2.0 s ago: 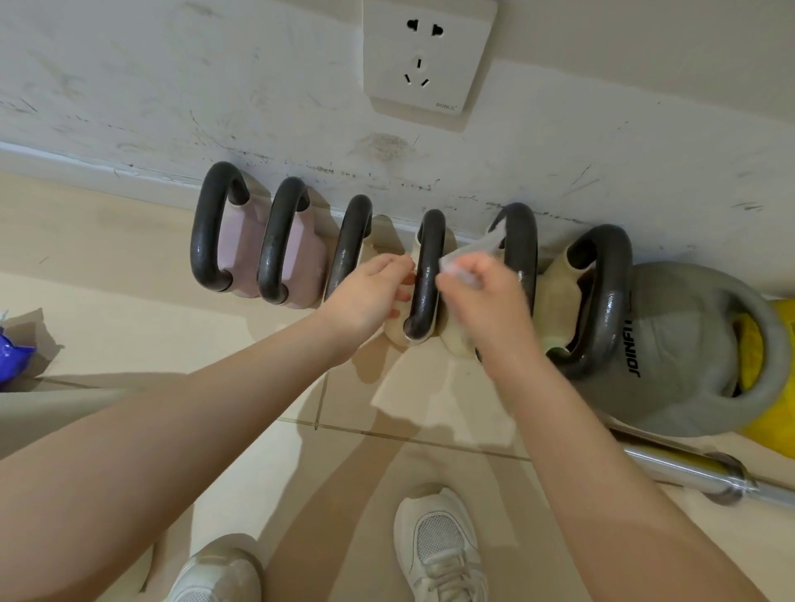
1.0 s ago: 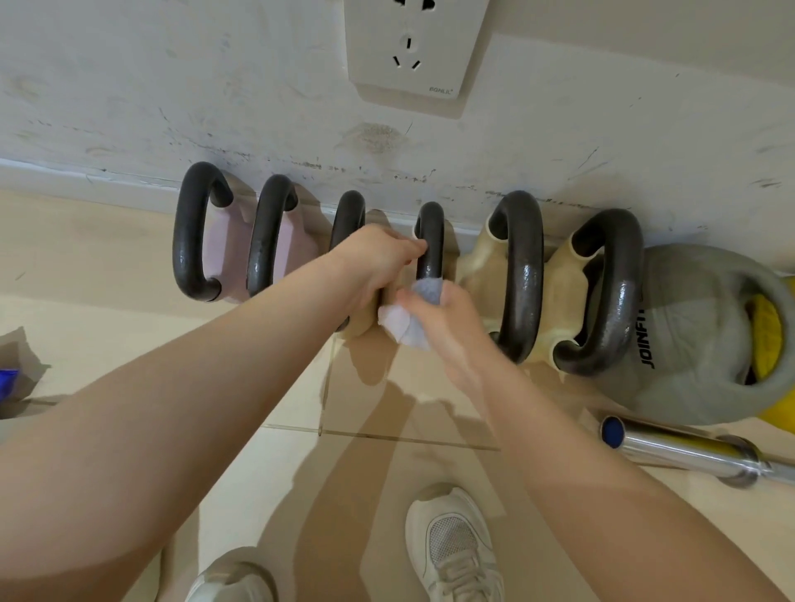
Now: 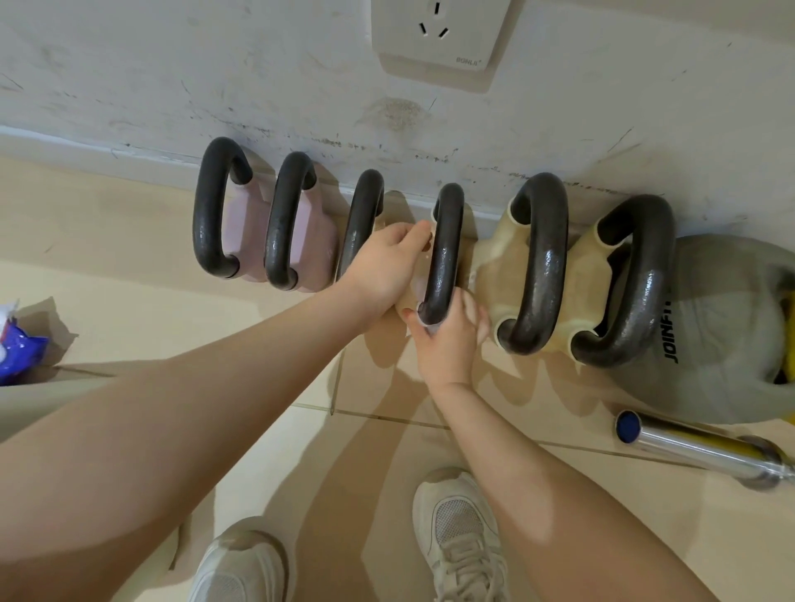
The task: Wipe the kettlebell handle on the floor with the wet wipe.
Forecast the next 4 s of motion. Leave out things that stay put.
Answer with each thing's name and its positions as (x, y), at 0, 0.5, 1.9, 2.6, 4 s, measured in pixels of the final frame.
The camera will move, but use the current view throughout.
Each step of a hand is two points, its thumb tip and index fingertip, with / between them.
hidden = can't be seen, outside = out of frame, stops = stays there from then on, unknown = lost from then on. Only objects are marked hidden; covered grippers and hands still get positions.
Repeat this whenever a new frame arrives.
white wet wipe: (430, 325) (425, 293) (456, 284) (445, 224) (411, 229)
small cream kettlebell: (437, 261) (437, 261) (437, 261) (441, 266) (424, 280)
left hand: (425, 218)/(435, 239) (405, 201)/(429, 230) (414, 229)/(431, 245) (439, 300)/(446, 290) (433, 324)/(419, 316)
right hand: (404, 309)/(435, 297) (419, 273)/(429, 268) (425, 257)/(421, 235) (456, 229)/(436, 211) (415, 220)/(420, 229)

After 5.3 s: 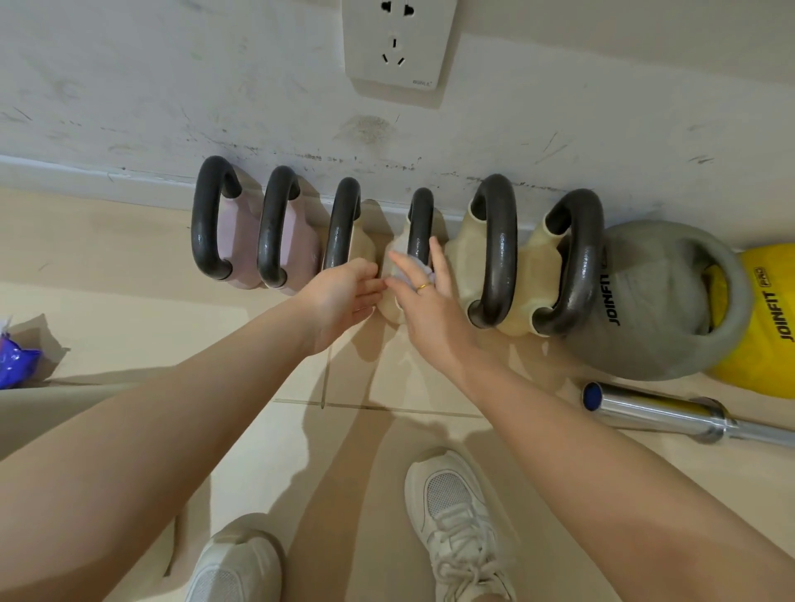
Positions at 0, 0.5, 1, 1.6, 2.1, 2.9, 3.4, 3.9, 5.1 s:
white wet wipe: (412, 271) (496, 285) (522, 293) (512, 290) (572, 231) (478, 256) (484, 293) (474, 300) hidden
left hand: (379, 271)/(394, 275) (508, 287)/(503, 265) (520, 287)/(516, 271) (478, 266)/(485, 271) (490, 213)/(497, 219) (475, 185)/(482, 204) (514, 216)/(507, 229) (506, 231)/(498, 242) (449, 211)/(466, 215)
right hand: (393, 285)/(387, 252) (484, 260)/(478, 239) (516, 248)/(495, 276) (518, 286)/(514, 284) (550, 232)/(566, 250) (490, 218)/(478, 239) (472, 299)/(484, 278) (472, 293)/(508, 260) (478, 302)/(474, 273)

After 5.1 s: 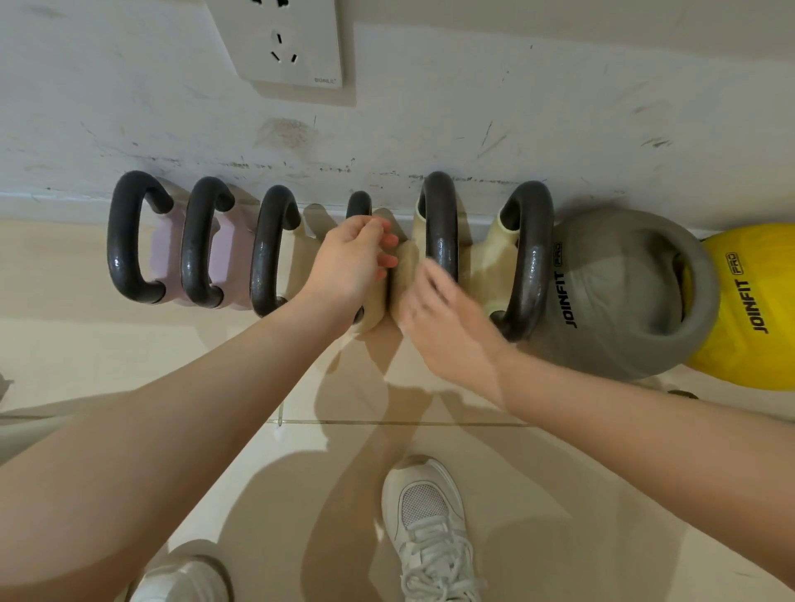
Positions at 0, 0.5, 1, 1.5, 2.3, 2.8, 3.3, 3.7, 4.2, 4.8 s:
white wet wipe: hidden (420, 303) (438, 222) (441, 211) (441, 214) (415, 215) (395, 236) (406, 197) (430, 197) (483, 218)
large cream kettlebell: (435, 258) (435, 258) (435, 258) (435, 258) (435, 258) (425, 274) (417, 289) (416, 284) (431, 270) (438, 256)
left hand: (377, 220)/(397, 222) (391, 209)/(409, 214) (410, 212)/(433, 216) (422, 201)/(443, 207) (471, 248)/(451, 245) (450, 279)/(447, 266) (434, 312)/(431, 290) (435, 293)/(435, 276) (458, 268)/(451, 257) (462, 253)/(442, 242)
right hand: (421, 313)/(420, 280) (415, 245)/(418, 209) (439, 200)/(428, 211) (445, 206)/(470, 178) (452, 203)/(469, 193) (406, 236)/(396, 238) (392, 213)/(406, 230) (413, 198)/(428, 184) (446, 212)/(449, 193) (489, 224)/(498, 206)

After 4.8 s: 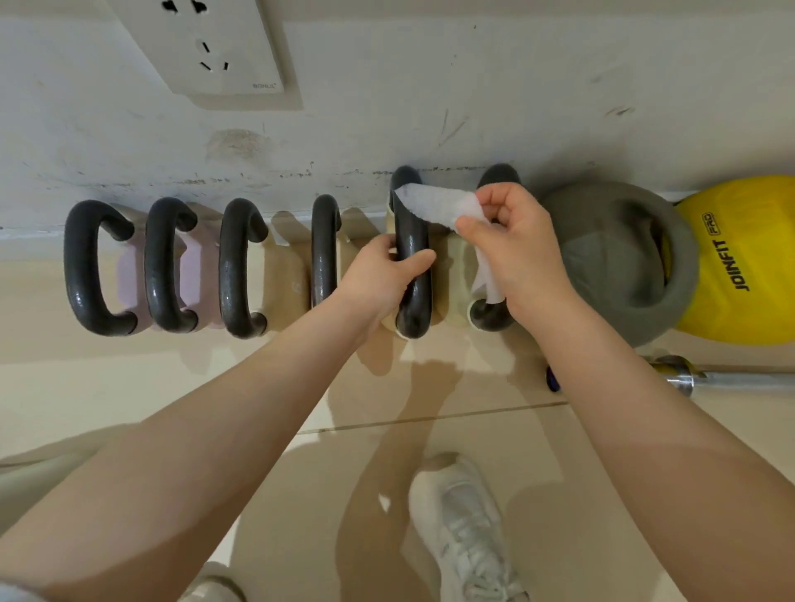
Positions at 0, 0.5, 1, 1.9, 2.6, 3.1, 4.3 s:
white wet wipe: (450, 211) (564, 140) (492, 209) (502, 193) (467, 212) (517, 195) (529, 275)
large cream kettlebell: (489, 251) (489, 251) (489, 251) (497, 261) (490, 272) (491, 261) (499, 250)
left hand: (434, 249)/(414, 238) (500, 250)/(497, 235) (456, 221)/(487, 253) (536, 247)/(510, 244) (520, 287)/(506, 266) (522, 259)/(510, 246) (501, 238)/(503, 262)
right hand: (456, 217)/(464, 197) (534, 170)/(534, 174) (492, 247)/(489, 250) (509, 206)/(480, 190) (501, 158)/(467, 190) (532, 178)/(502, 196) (518, 310)/(526, 267)

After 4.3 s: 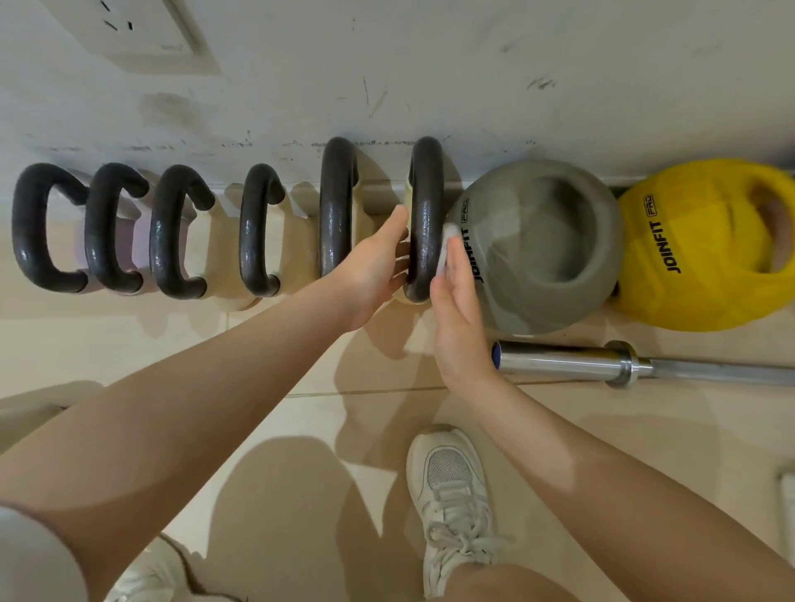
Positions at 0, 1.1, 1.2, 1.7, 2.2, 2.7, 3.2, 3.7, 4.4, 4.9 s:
white wet wipe: (447, 245) (410, 217) (410, 237) (409, 278) (429, 328) (415, 323) (438, 208) (415, 227) (384, 253) (295, 232)
left hand: (411, 205)/(427, 233) (354, 163)/(376, 186) (350, 163)/(377, 187) (395, 186)/(413, 211) (442, 229)/(437, 230) (435, 237)/(434, 227) (408, 183)/(443, 207) (368, 154)/(387, 182) (327, 147)/(380, 172) (300, 240)/(313, 228)
right hand: (433, 278)/(448, 238) (384, 304)/(404, 289) (418, 313)/(418, 303) (413, 310)/(401, 324) (443, 329)/(442, 316) (422, 315)/(420, 293) (441, 216)/(441, 178) (424, 140)/(398, 147) (380, 222)/(364, 235) (302, 203)/(305, 198)

